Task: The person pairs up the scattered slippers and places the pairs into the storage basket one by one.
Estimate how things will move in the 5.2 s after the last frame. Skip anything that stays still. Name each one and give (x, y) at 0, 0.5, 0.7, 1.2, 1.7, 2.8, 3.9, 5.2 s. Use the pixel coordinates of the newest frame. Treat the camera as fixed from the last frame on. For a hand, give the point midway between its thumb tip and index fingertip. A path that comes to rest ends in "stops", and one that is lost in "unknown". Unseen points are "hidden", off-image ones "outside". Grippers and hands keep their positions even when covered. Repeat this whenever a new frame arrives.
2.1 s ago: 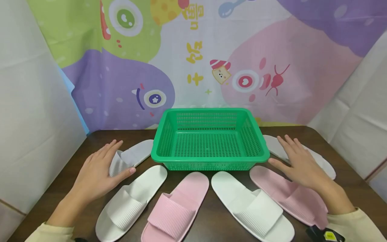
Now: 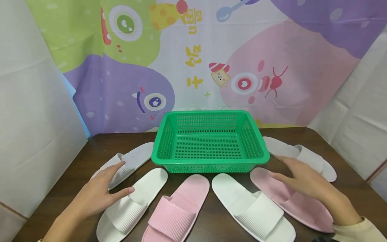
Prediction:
left hand: (131, 172) (133, 178) (133, 178) (134, 181) (134, 189) (135, 193) (130, 193) (133, 197)
right hand: (266, 161) (265, 167) (264, 168) (259, 172) (257, 177) (251, 191) (250, 192) (248, 204)

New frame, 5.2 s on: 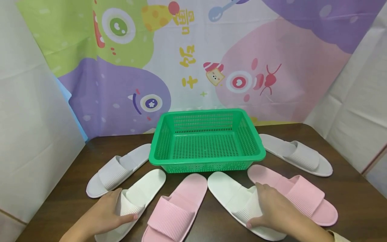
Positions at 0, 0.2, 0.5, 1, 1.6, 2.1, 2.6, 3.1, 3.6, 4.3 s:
white slipper: (131, 206) (131, 206) (131, 206) (130, 206) (128, 207) (127, 207) (126, 207) (126, 205) (130, 204) (137, 201)
white slipper: (247, 206) (247, 205) (247, 205) (248, 205) (251, 204) (252, 204) (252, 202) (249, 199) (248, 197) (249, 190)
right hand: (246, 200) (248, 201) (249, 202) (250, 200) (251, 201) (253, 199) (253, 200) (252, 196) (249, 193) (252, 187)

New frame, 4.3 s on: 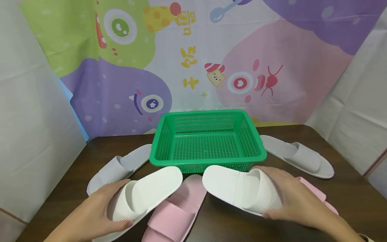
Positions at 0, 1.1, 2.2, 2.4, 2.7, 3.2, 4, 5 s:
white slipper: (138, 201) (148, 191) (150, 171) (148, 167) (148, 164) (148, 162) stops
white slipper: (250, 192) (251, 183) (248, 165) (248, 162) (247, 159) (247, 159) (243, 158) (242, 157)
left hand: (136, 199) (142, 187) (143, 169) (142, 164) (142, 162) (141, 160) stops
right hand: (252, 188) (255, 179) (251, 161) (252, 159) (252, 156) (250, 155) (248, 154) (246, 153)

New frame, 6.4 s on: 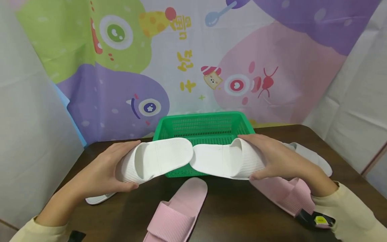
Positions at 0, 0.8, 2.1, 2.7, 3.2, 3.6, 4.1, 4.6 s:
white slipper: (149, 163) (150, 161) (156, 162) (158, 162) (160, 163) stops
white slipper: (236, 160) (234, 160) (235, 159) (232, 159) (231, 159) (230, 159) (229, 159) (226, 160)
left hand: (141, 161) (142, 159) (147, 161) (148, 161) (150, 161) stops
right hand: (239, 155) (239, 154) (239, 154) (237, 153) (236, 154) (236, 154) (234, 154) (232, 154)

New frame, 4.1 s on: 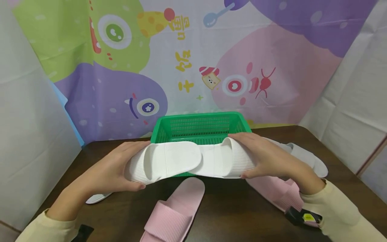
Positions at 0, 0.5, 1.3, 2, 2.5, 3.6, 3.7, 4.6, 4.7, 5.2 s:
white slipper: (158, 164) (159, 164) (161, 164) (162, 164) (163, 164) (167, 163) (167, 163) (170, 164) stops
white slipper: (226, 159) (223, 160) (222, 161) (221, 161) (220, 161) (219, 163) stops
left hand: (149, 162) (149, 161) (151, 162) (152, 162) (152, 162) (155, 162) (155, 162) (158, 162) stops
right hand: (231, 154) (229, 154) (227, 155) (226, 155) (226, 156) (225, 157) (225, 157) (222, 157) stops

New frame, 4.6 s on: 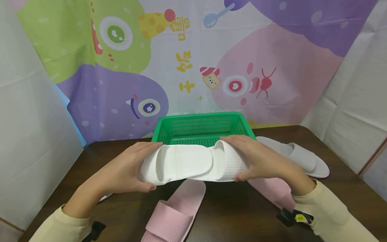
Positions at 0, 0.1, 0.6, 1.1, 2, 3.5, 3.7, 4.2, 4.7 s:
white slipper: (171, 164) (171, 164) (172, 164) (173, 165) (175, 164) (180, 164) (181, 164) (184, 164) (186, 164)
left hand: (159, 162) (160, 162) (161, 162) (161, 163) (163, 162) (168, 162) (169, 162) (171, 162) (173, 163)
right hand: (223, 157) (223, 157) (223, 157) (221, 158) (219, 158) (216, 159) stops

